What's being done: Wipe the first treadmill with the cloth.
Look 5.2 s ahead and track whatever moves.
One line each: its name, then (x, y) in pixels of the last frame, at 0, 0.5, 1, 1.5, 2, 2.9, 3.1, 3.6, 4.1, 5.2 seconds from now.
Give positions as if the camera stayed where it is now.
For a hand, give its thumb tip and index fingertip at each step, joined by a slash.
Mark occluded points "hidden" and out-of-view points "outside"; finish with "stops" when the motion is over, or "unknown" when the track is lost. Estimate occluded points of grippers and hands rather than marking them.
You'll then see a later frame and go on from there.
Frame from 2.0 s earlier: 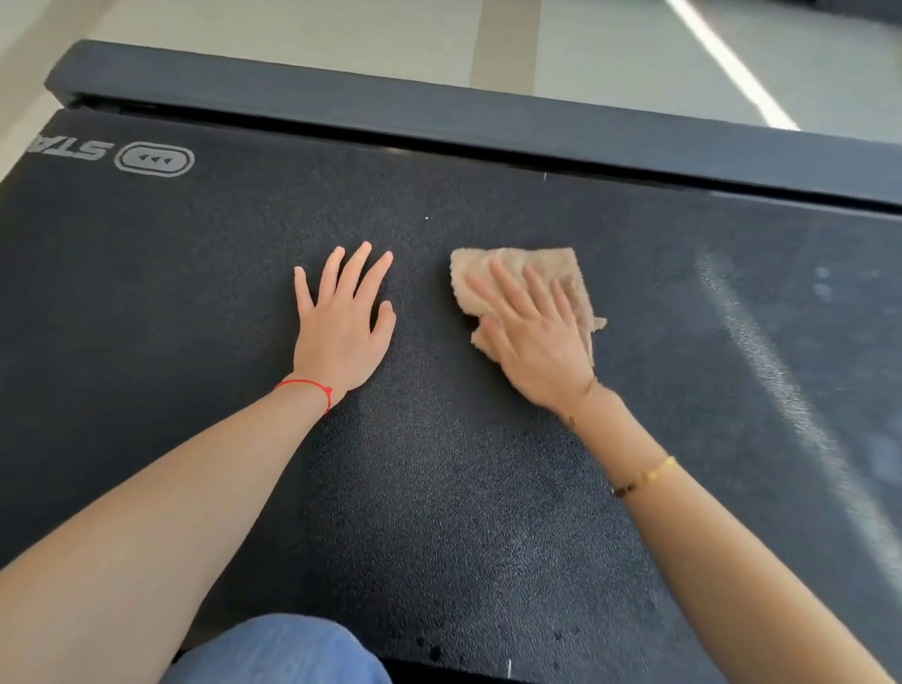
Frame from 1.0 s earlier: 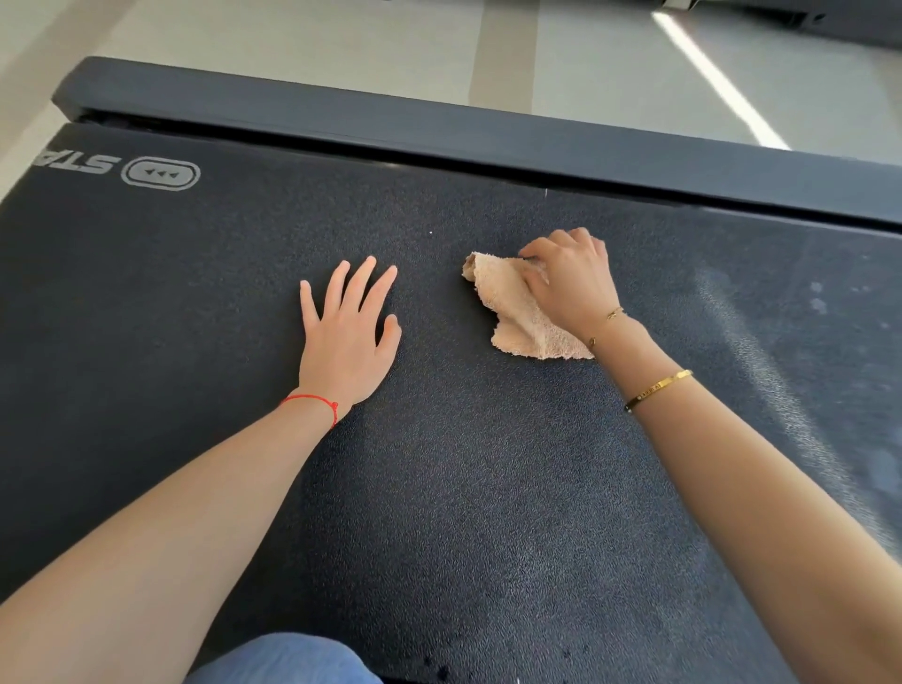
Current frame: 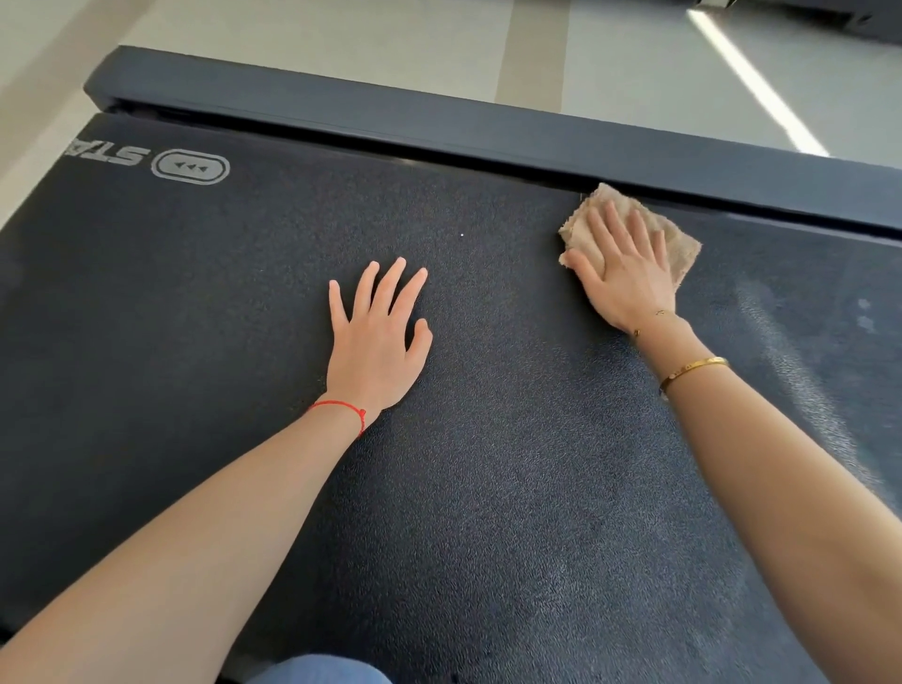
beige cleaning cloth: (629, 243) (566, 298) (577, 324) (567, 398) (571, 393) (550, 504) (562, 505) (544, 567) (572, 560) (777, 404)
left hand: (418, 319)/(416, 271) (415, 321)/(415, 273) (417, 320)/(416, 272) (418, 320)/(418, 273) (416, 343)/(412, 295) (402, 441)/(400, 385) (404, 442)/(401, 385) (403, 444)/(400, 387) (402, 445)/(399, 387) (600, 401)/(596, 348)
right hand: (574, 251)/(593, 212) (533, 327)/(526, 280) (549, 349)/(536, 303) (532, 427)/(514, 377) (516, 421)/(530, 358) (490, 523)/(513, 446) (504, 524)/(532, 448) (484, 597)/(484, 524) (519, 580)/(525, 512) (711, 410)/(743, 355)

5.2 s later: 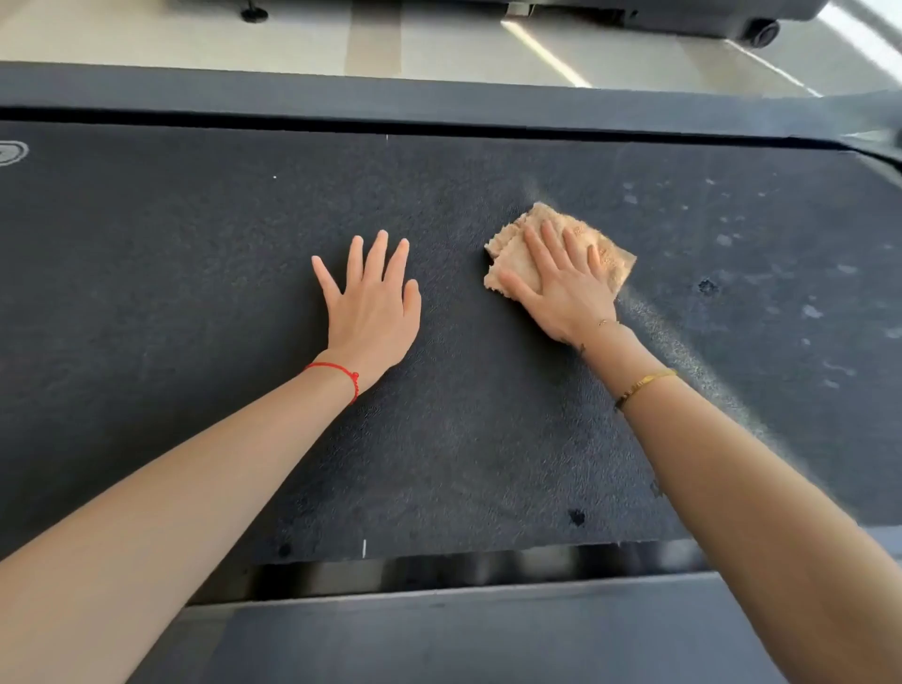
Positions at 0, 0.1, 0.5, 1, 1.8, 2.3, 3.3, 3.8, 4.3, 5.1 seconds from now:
beige cleaning cloth: (558, 255) (549, 243) (584, 211) (611, 183) (569, 160) (528, 172) (537, 289) (604, 288) (637, 286) (630, 424)
left hand: (407, 280)/(399, 237) (409, 274)/(399, 232) (414, 275)/(401, 232) (409, 276)/(399, 233) (413, 273)/(398, 234) (406, 278)/(398, 233) (407, 277)/(399, 234) (409, 276)/(398, 233) (411, 274)/(397, 237) (394, 357)/(388, 310)
right hand: (506, 271)/(529, 226) (501, 249)/(521, 213) (536, 217)/(556, 186) (568, 180)/(592, 156) (523, 164)/(540, 139) (496, 189)/(499, 159) (511, 321)/(494, 278) (561, 313)/(554, 269) (593, 302)/(590, 262) (578, 451)/(569, 390)

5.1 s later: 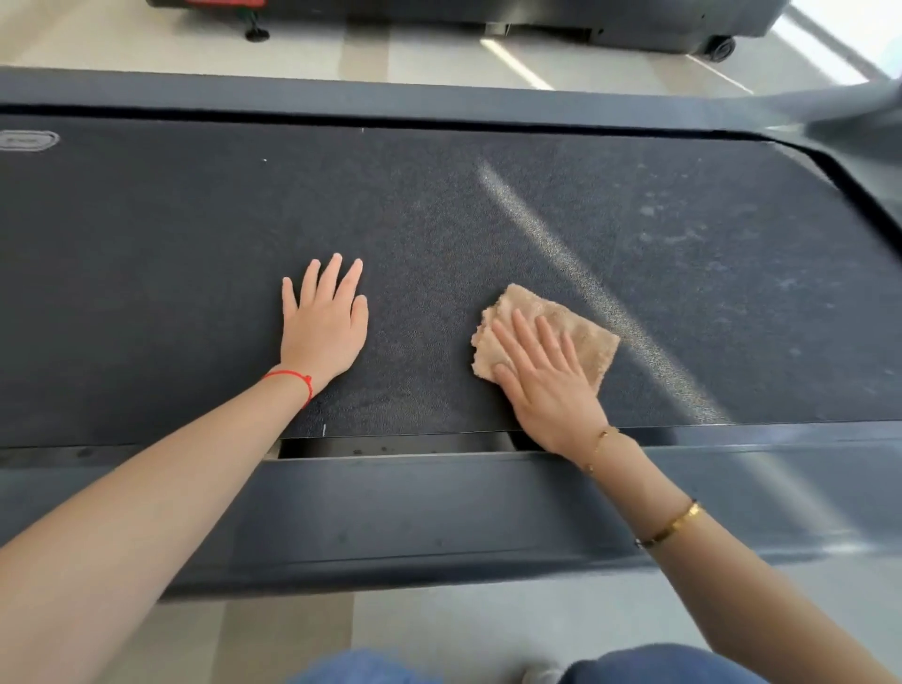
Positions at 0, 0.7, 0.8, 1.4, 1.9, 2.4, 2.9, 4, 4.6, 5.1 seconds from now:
beige cleaning cloth: (544, 341) (596, 319) (587, 319) (583, 216) (547, 168) (599, 145) (652, 149) (674, 243) (659, 306) (746, 313)
left hand: (356, 296)/(353, 260) (441, 293)/(440, 255) (465, 280)/(461, 242) (495, 239)/(484, 206) (497, 239)/(482, 209) (498, 237)/(482, 207) (497, 237)/(483, 208) (496, 242)/(485, 212) (506, 270)/(494, 234) (509, 272)/(496, 239)
right hand: (502, 364)/(497, 317) (556, 334)/(558, 293) (550, 338)/(544, 298) (555, 229)/(548, 200) (520, 178)/(514, 156) (570, 150)/(569, 132) (623, 151)/(625, 137) (639, 260)/(634, 229) (622, 334)/(608, 298) (708, 331)/(705, 296)

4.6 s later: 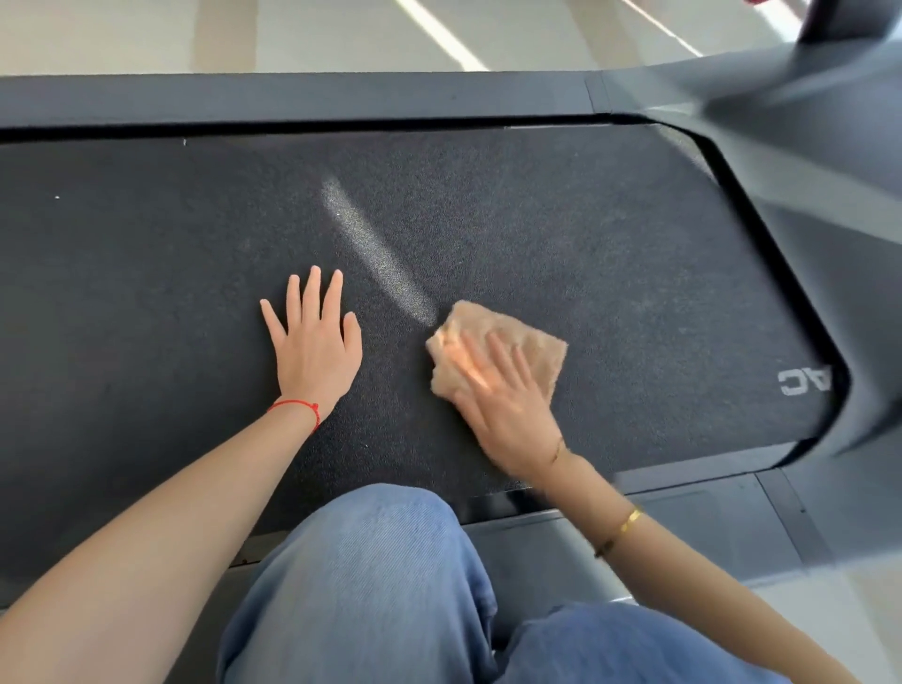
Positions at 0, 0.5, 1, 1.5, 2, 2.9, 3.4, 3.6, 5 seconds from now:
beige cleaning cloth: (496, 355) (588, 353) (612, 314) (579, 254) (515, 183) (588, 223) (624, 279) (671, 261) (753, 375)
left hand: (345, 316)/(331, 274) (347, 321)/(333, 281) (422, 295)/(410, 258) (470, 282)/(456, 243) (465, 281)/(453, 240) (464, 282)/(455, 241) (468, 280)/(457, 240) (468, 279)/(457, 243) (494, 359)/(478, 320)
right hand: (457, 391)/(448, 347) (550, 374)/(553, 332) (586, 340)/(582, 301) (552, 281)/(536, 246) (495, 201)/(481, 171) (573, 248)/(555, 219) (602, 311)/(584, 277) (651, 285)/(644, 248) (715, 384)/(716, 346)

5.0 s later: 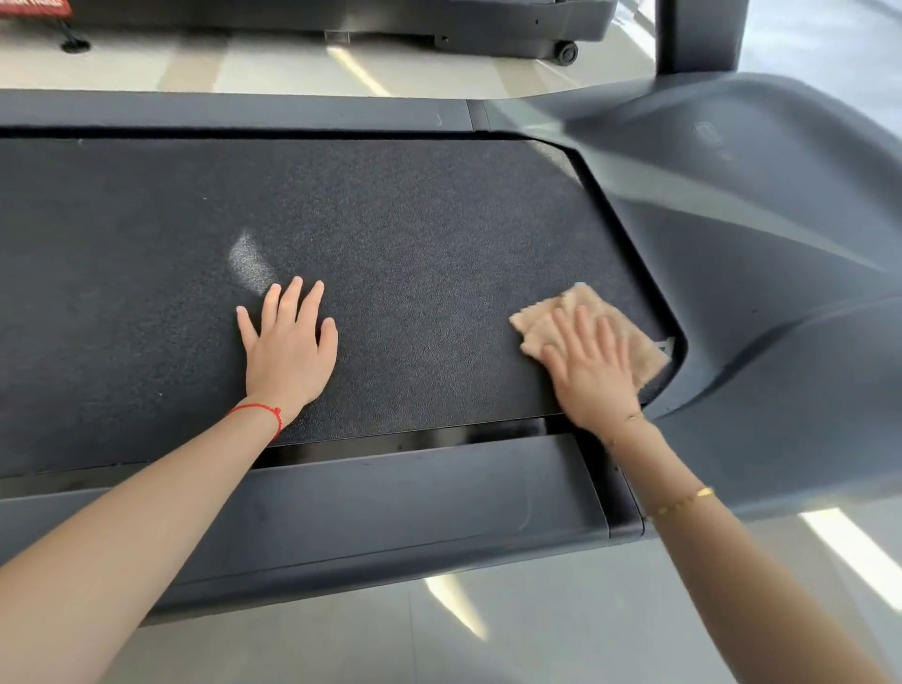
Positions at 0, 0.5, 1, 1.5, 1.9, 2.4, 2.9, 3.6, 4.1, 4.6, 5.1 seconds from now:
beige cleaning cloth: (589, 338) (546, 337) (542, 329) (512, 284) (532, 233) (488, 186) (416, 205) (522, 291) (478, 349) (502, 353) (483, 291)
left hand: (324, 319)/(314, 283) (344, 321)/(337, 284) (374, 322)/(365, 283) (373, 324)/(366, 286) (378, 321)/(367, 285) (377, 322)/(366, 286) (376, 319)/(367, 284) (367, 328)/(358, 287) (346, 346)/(341, 305) (347, 346)/(341, 305) (366, 315)/(360, 276)
right hand: (552, 348)/(559, 314) (518, 362)/(515, 320) (515, 356)/(507, 316) (480, 307)/(473, 273) (504, 238)/(507, 214) (465, 193)/(464, 173) (396, 222)/(386, 198) (501, 314)/(494, 279) (451, 380)/(439, 337) (464, 377)/(458, 334) (449, 312)/(440, 279)

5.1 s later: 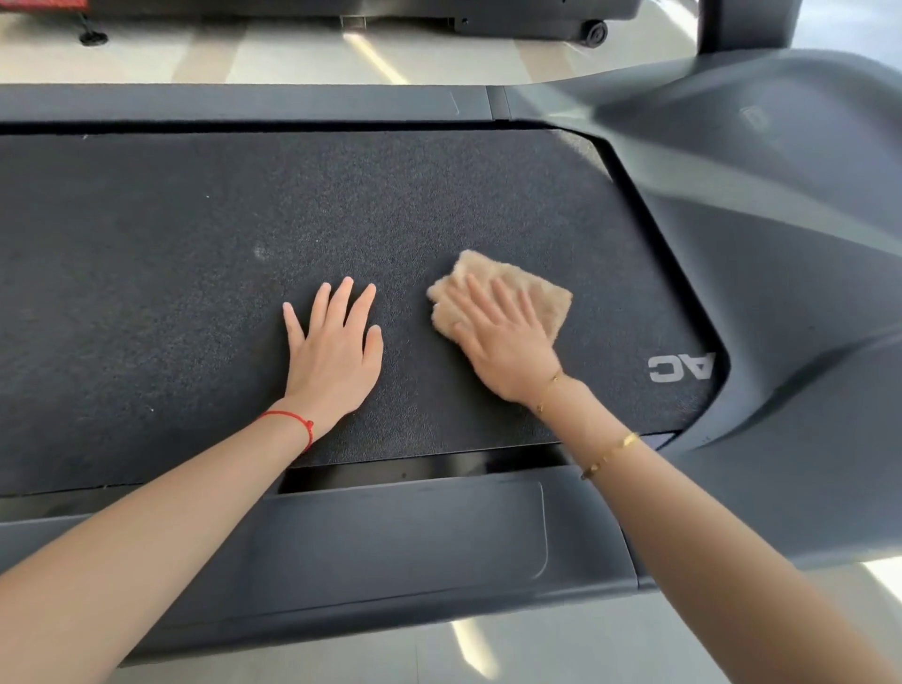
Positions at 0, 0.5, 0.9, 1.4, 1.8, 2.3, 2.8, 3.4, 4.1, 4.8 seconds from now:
beige cleaning cloth: (499, 300) (568, 202) (434, 167) (535, 197) (549, 275) (499, 362) (533, 361) (400, 350) (186, 377) (124, 318)
left hand: (371, 326)/(366, 283) (378, 295)/(371, 253) (381, 290)/(373, 252) (380, 292)/(373, 256) (370, 312)/(362, 271) (327, 355)/(319, 311) (327, 357)/(320, 314) (259, 378)/(249, 333) (19, 409)/(5, 365) outside
right hand: (460, 324)/(452, 287) (535, 203)/(540, 182) (409, 174)/(407, 154) (498, 211)/(495, 189) (525, 299)/(520, 263) (466, 401)/(450, 354) (495, 392)/(481, 346) (367, 388)/(345, 348) (164, 418)/(129, 384) (105, 356)/(86, 315)

